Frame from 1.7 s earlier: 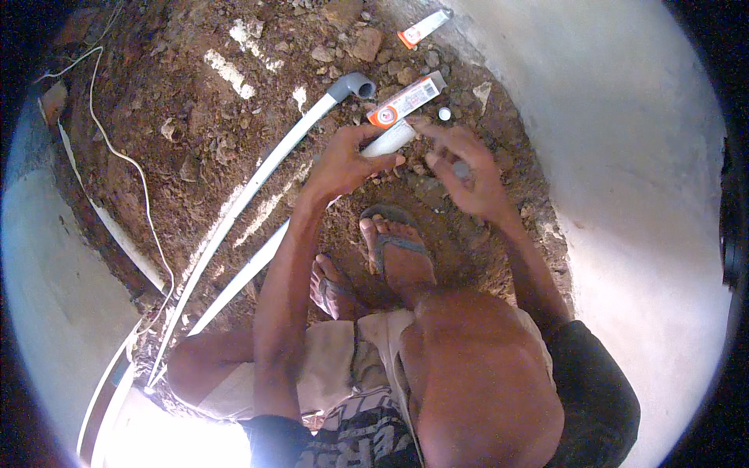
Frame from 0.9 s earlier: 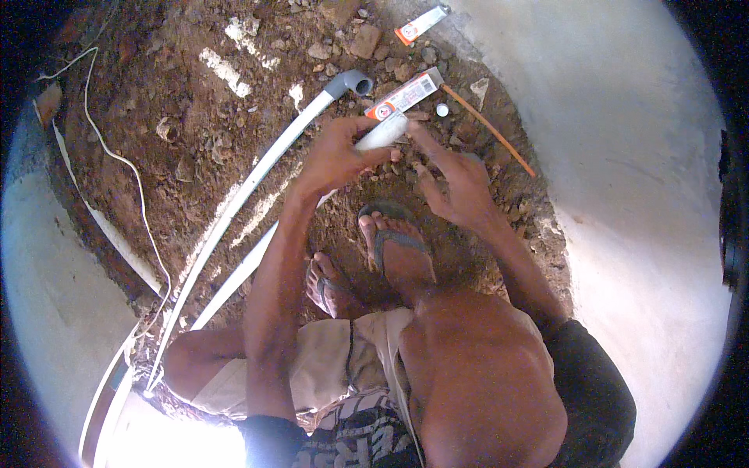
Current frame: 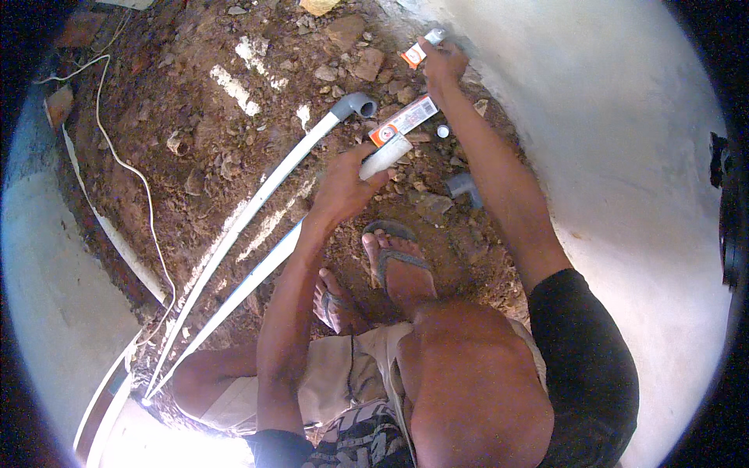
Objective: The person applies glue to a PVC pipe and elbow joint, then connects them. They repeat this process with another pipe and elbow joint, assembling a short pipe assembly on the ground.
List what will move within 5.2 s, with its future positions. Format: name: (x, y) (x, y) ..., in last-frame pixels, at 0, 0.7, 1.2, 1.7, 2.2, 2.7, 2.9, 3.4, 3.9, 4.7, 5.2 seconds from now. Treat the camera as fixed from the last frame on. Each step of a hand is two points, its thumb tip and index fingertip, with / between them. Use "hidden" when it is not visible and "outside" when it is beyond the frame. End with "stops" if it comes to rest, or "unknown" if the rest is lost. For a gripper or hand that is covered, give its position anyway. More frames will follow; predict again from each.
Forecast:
white PVC pipe with blue print: (281, 252) (270, 270) (267, 260) (288, 239) (293, 234) (295, 231) (292, 232) (288, 232) (288, 234) (273, 236) (272, 239)
orange and white glue tube: (423, 48) (460, 176) (438, 166) (421, 160) (416, 159) (411, 159) (411, 158) (417, 157) (413, 155) (419, 159) (427, 160)
left hand: (388, 175)/(378, 152) (386, 186)/(379, 165) (378, 176)/(365, 149) (374, 173)/(364, 155) (375, 177)/(368, 160) (375, 176)/(368, 159) (374, 172)/(364, 156) (373, 171)/(361, 156) (374, 172)/(361, 158) (371, 166)/(361, 153) (371, 166)/(357, 150)
right hand: (421, 38)/(435, 42) (450, 177)/(453, 159) (440, 172)/(439, 148) (425, 174)/(428, 155) (424, 173)/(426, 155) (420, 176)/(420, 157) (420, 176)/(421, 157) (426, 173)/(426, 157) (422, 174)/(422, 155) (424, 173)/(426, 155) (427, 173)/(432, 157)

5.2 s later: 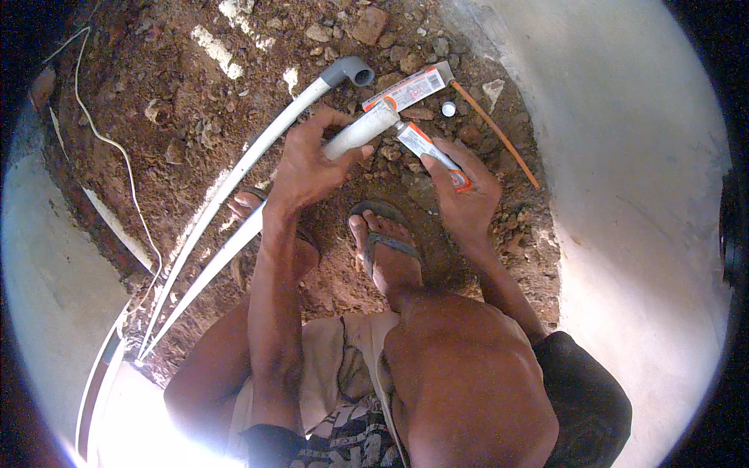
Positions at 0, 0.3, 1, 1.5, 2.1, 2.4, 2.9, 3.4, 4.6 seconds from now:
white PVC pipe with blue print: (250, 227) (253, 228) (270, 211) (270, 214) (271, 216) (270, 217) (269, 224) (270, 227) (265, 223)
orange and white glue tube: (432, 154) (440, 151) (444, 141) (434, 109) (394, 68) (379, 79) (377, 67) (371, 80) (397, 82)
left hand: (366, 147)/(351, 126) (367, 154)/(358, 130) (366, 151)/(360, 128) (370, 153)/(365, 126) (370, 156)/(363, 127) (371, 158)/(364, 127) (373, 167)/(369, 137) (377, 170)/(372, 142) (366, 167)/(361, 136)
right hand: (430, 161)/(437, 143) (441, 158)/(450, 141) (450, 150)/(459, 131) (433, 116)/(436, 95) (389, 73)/(400, 56) (375, 90)/(384, 66) (380, 73)/(385, 54) (371, 86)/(376, 70) (392, 81)/(400, 78)

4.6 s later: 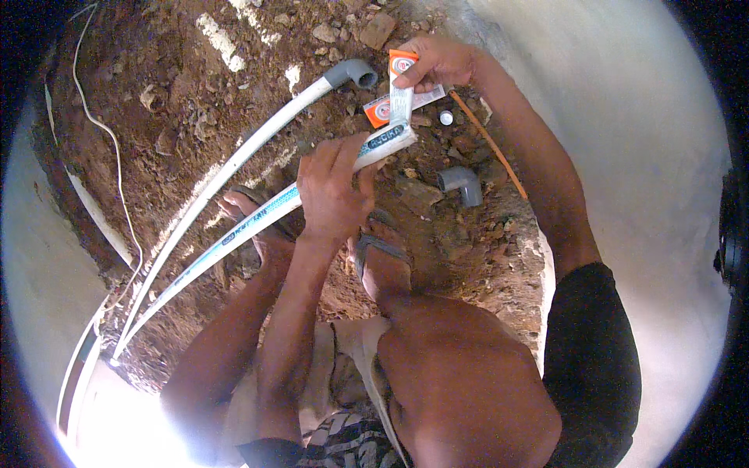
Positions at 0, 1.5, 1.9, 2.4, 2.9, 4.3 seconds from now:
white PVC pipe with blue print: (260, 219) (256, 175) (256, 176) (259, 181) (208, 222) (224, 229)
orange and white glue tube: (401, 88) (405, 131) (408, 132) (406, 138) (409, 146) (421, 146)
left hand: (366, 168)/(364, 137) (340, 103)/(337, 101) (341, 105)/(337, 104) (343, 106)/(339, 104) (347, 113)/(344, 108) (363, 134)/(349, 118)
right hand: (397, 86)/(404, 84) (418, 140)/(416, 137) (420, 140)/(423, 141) (415, 146)/(419, 149) (411, 162)/(426, 156) (423, 159)/(437, 154)

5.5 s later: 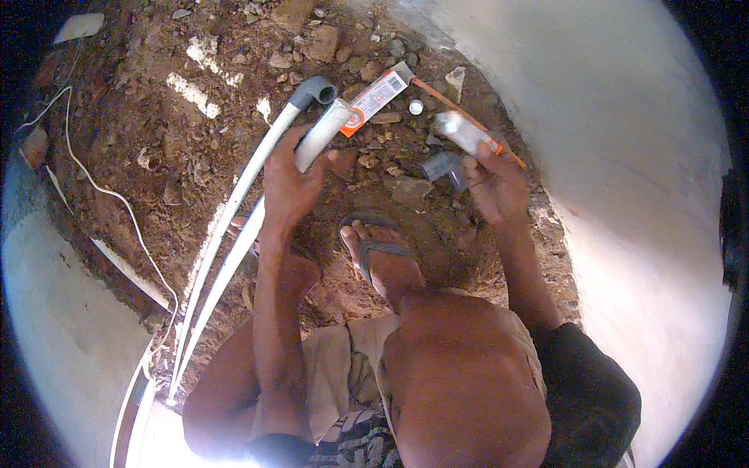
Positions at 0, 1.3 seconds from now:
white PVC pipe with blue print: (249, 234) (262, 214)
orange and white glue tube: (473, 138) (559, 168)
left hand: (331, 158)/(309, 130) (453, 176)/(456, 158)
right hand: (483, 146)/(481, 135) (560, 174)/(541, 145)

